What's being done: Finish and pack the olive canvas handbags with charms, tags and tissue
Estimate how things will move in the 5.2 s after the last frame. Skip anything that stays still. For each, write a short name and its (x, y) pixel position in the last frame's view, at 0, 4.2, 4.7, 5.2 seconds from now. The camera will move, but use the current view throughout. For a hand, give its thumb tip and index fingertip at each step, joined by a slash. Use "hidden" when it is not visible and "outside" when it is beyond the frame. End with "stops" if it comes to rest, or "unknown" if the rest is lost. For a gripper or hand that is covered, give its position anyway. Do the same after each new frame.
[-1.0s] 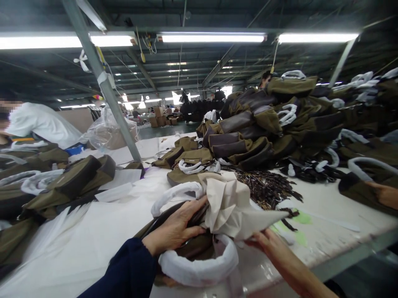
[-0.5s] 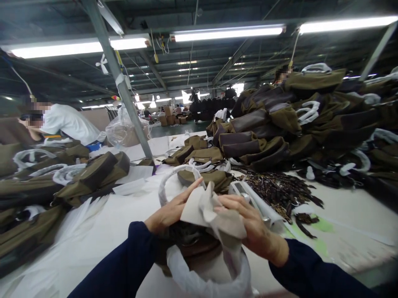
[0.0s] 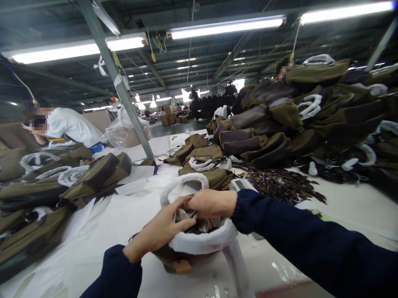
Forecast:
olive canvas handbag with white-wrapped handles: (187, 248) (188, 260) (192, 255) (193, 257)
crumpled beige stuffing paper: (199, 220) (195, 241) stops
left hand: (191, 213)/(195, 200) (154, 215)/(158, 210) (187, 186)/(188, 192) (180, 183)/(184, 189)

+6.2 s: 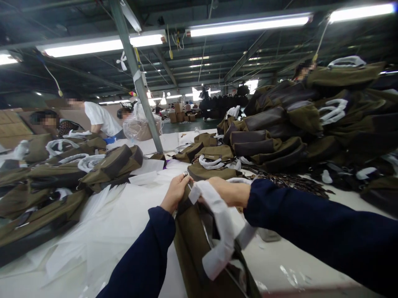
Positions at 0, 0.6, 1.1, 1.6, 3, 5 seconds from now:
olive canvas handbag with white-wrapped handles: (205, 252) (202, 237) (202, 238) (204, 241) (200, 245) (220, 237)
left hand: (192, 177)/(193, 182) (189, 169)/(189, 175) (189, 173)/(190, 176) (179, 193)/(178, 188) unknown
right hand: (202, 200)/(201, 202) (225, 257)/(227, 251) (216, 237)/(220, 237) (223, 239)/(224, 234) (213, 243)/(211, 236) (228, 208)/(217, 203)

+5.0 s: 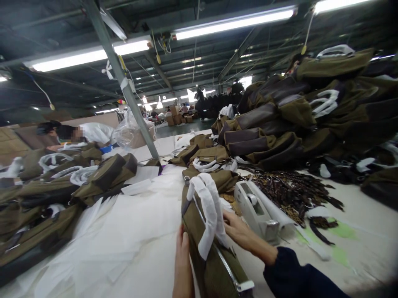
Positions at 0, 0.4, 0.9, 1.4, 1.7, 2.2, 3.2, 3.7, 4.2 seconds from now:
olive canvas handbag with white-wrapped handles: (210, 248) (215, 261) (212, 236) (221, 237) (221, 238) (214, 242) stops
left hand: (184, 231)/(182, 221) (190, 186)/(191, 174) (190, 201)/(197, 196) (197, 199)/(199, 206) (187, 221)/(194, 234) (186, 196)/(184, 191) (189, 188)/(189, 191) (196, 181)/(202, 173) (209, 196)/(207, 188)
right hand: (216, 216)/(207, 210) (198, 202)/(200, 197) (223, 189)/(217, 179) (227, 195)/(227, 196) (240, 200)/(242, 213) (226, 191)/(223, 183) (223, 184)/(231, 188) (216, 187)/(207, 179) (210, 191)/(218, 186)

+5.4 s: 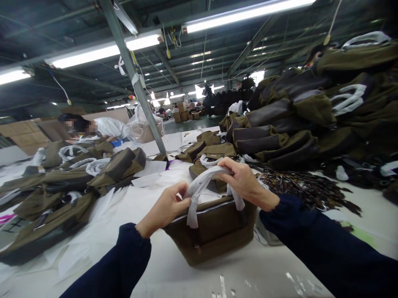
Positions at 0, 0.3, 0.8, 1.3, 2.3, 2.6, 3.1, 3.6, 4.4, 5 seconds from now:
olive canvas handbag with white-wrapped handles: (215, 228) (216, 229) (212, 233) (214, 233) (211, 234) (211, 234) (186, 241) (173, 237) (172, 252) (170, 257)
narrow white tissue strip: hidden hidden hidden hidden hidden hidden hidden (227, 200) (184, 215) (173, 196)
left hand: (193, 200)/(188, 201) (195, 198)/(194, 197) (196, 203)/(196, 199) (192, 193)/(190, 189) (212, 189)/(210, 192) (209, 192)/(203, 193) (172, 174)/(165, 193) (163, 183)/(158, 203) (165, 187)/(170, 196) (164, 174)/(162, 184)
right hand: (217, 174)/(218, 173) (218, 177)/(219, 174) (219, 180)/(212, 172) (220, 177)/(219, 178) (216, 179)/(218, 179) (217, 183)/(220, 181) (231, 192)/(231, 193) (233, 215)/(235, 214) (172, 201)/(174, 206) (186, 203)/(191, 210)

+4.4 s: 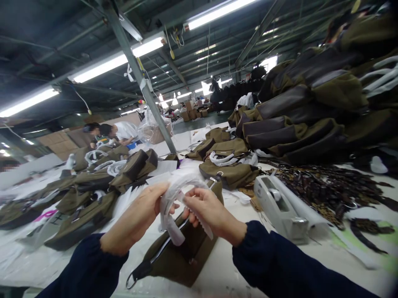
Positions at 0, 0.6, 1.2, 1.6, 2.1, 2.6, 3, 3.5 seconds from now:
narrow white tissue strip: (194, 211) (182, 193) (182, 190) (183, 185) (181, 187) (184, 190) (183, 191) (175, 190)
left hand: (174, 184)/(180, 193) (173, 172)/(172, 182) (173, 173)/(174, 179) (176, 176)/(173, 180) (182, 188)/(177, 190) (187, 188)/(178, 192) (184, 187)/(181, 192) (180, 186)/(175, 184)
right hand: (182, 198)/(184, 202) (195, 199)/(200, 206) (189, 207)/(198, 218) (183, 193)/(189, 198) (188, 191)/(192, 200) (190, 195)/(194, 206) (188, 193)/(191, 205) (182, 188)/(190, 191)

